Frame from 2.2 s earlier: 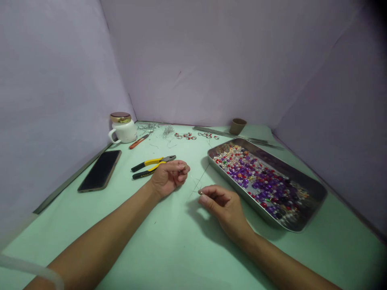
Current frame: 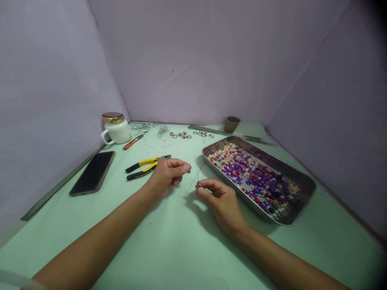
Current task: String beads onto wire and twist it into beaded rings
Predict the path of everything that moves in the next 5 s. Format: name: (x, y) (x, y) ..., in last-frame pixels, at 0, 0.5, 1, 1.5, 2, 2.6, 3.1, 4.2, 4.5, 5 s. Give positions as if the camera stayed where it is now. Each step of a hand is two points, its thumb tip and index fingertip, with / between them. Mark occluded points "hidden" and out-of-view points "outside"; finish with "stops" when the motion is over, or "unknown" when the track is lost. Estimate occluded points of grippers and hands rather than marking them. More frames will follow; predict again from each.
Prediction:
thin wire with beads: (198, 184) (197, 188) (195, 187) (195, 187) (195, 188) (196, 189) (199, 191) (194, 206) (196, 208) (199, 193)
left hand: (190, 168)/(190, 171) (194, 188)/(196, 191) (194, 187)/(193, 190) (191, 188)/(192, 192) (189, 186)/(192, 189) (189, 188)/(191, 191) (188, 189)/(190, 192) (190, 199)/(193, 198) (192, 204)/(194, 204) (195, 190)/(195, 194)
right hand: (198, 189)/(198, 186) (196, 192)/(196, 190) (194, 193)/(194, 185) (197, 191)/(196, 186) (196, 193)/(196, 189) (197, 192)/(197, 190) (196, 196)/(199, 199) (197, 210)/(196, 209) (199, 212)/(199, 212) (199, 198)/(199, 199)

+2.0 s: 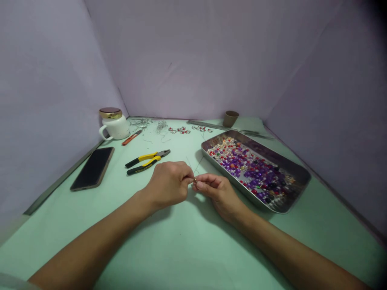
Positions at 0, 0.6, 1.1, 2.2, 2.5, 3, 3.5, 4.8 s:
thin wire with beads: (194, 180) (195, 182) (198, 183) (194, 197) (195, 199) (198, 185) (198, 182) (197, 181)
left hand: (188, 179)/(191, 182) (188, 181)/(191, 183) (187, 181)/(189, 185) (189, 191)/(192, 190) (191, 195)/(193, 196) (194, 182)/(195, 186) stops
right hand: (196, 185)/(195, 181) (196, 184)/(196, 182) (195, 188)/(198, 191) (196, 201)/(195, 200) (198, 203)/(198, 203) (198, 189)/(198, 191) (199, 184)/(199, 185) (197, 183)/(197, 184)

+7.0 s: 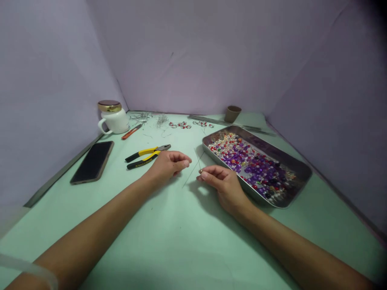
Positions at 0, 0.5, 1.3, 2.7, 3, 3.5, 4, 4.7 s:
left hand: (192, 161)/(192, 162) (196, 167)/(195, 168) (194, 161)/(190, 166) (192, 159)/(187, 158) (196, 168)/(196, 169) (196, 165)/(196, 160) (199, 171)/(200, 176) (197, 170)/(200, 171)
right hand: (201, 174)/(202, 172) (201, 174)/(202, 174) (197, 175)/(194, 174) (198, 178)/(199, 177) (196, 182)/(197, 177) (199, 174)/(198, 173) (200, 175)/(198, 172) (204, 174)/(204, 174)

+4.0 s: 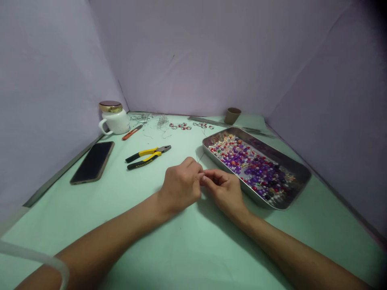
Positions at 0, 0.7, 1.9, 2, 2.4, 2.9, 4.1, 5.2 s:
thin wire with beads: (201, 173) (204, 173) (200, 182) (197, 184) (197, 183) (203, 179) (200, 175) (201, 174)
left hand: (200, 173)/(201, 178) (198, 172)/(201, 173) (188, 184)/(192, 185) (186, 185)/(191, 187) (185, 161)/(191, 161) (196, 183)/(199, 185) (196, 171)/(195, 177) (194, 162)/(197, 166)
right hand: (201, 176)/(199, 174) (205, 176)/(204, 176) (202, 186)/(200, 191) (204, 191)/(199, 195) (198, 183)/(199, 186) (204, 181)/(207, 186) (200, 178)/(201, 179) (202, 179)/(202, 180)

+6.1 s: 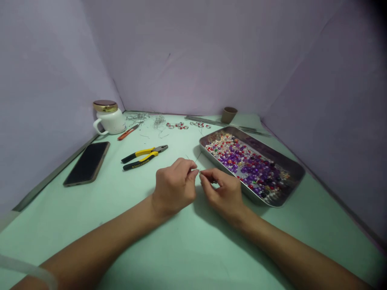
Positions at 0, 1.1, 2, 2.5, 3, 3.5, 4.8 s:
orange thread snips: (129, 132) (129, 132) (129, 132) (140, 131) (156, 129) (183, 173) (187, 169)
left hand: (194, 172)/(195, 172) (184, 163)/(186, 159) (132, 135)/(132, 133) (136, 136)/(134, 131) (157, 143)/(152, 141) (180, 182)/(182, 175) (181, 182)/(188, 169)
right hand: (204, 177)/(200, 176) (201, 173)/(197, 178) (197, 170)/(195, 173) (195, 171)/(194, 175) (202, 163)/(198, 163) (201, 167)/(197, 166) (196, 172)/(192, 171)

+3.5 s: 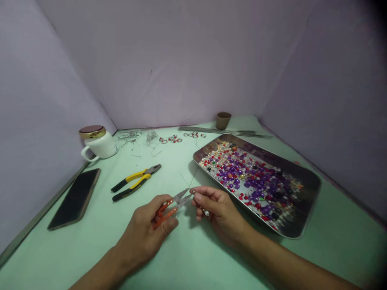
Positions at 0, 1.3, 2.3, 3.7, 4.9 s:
thin wire with beads: (192, 192) (188, 201) (188, 199) (185, 210) (186, 209)
orange thread snips: (173, 207) (176, 206) (169, 205) (115, 172) (115, 172)
left hand: (172, 217)/(175, 206) (173, 216)/(180, 199) (167, 214)/(171, 195) (183, 207)/(183, 209) (180, 194)/(185, 200)
right hand: (193, 197)/(191, 194) (188, 205)/(185, 201) (189, 205)/(187, 201) (186, 213)/(186, 215) (184, 216)/(188, 218)

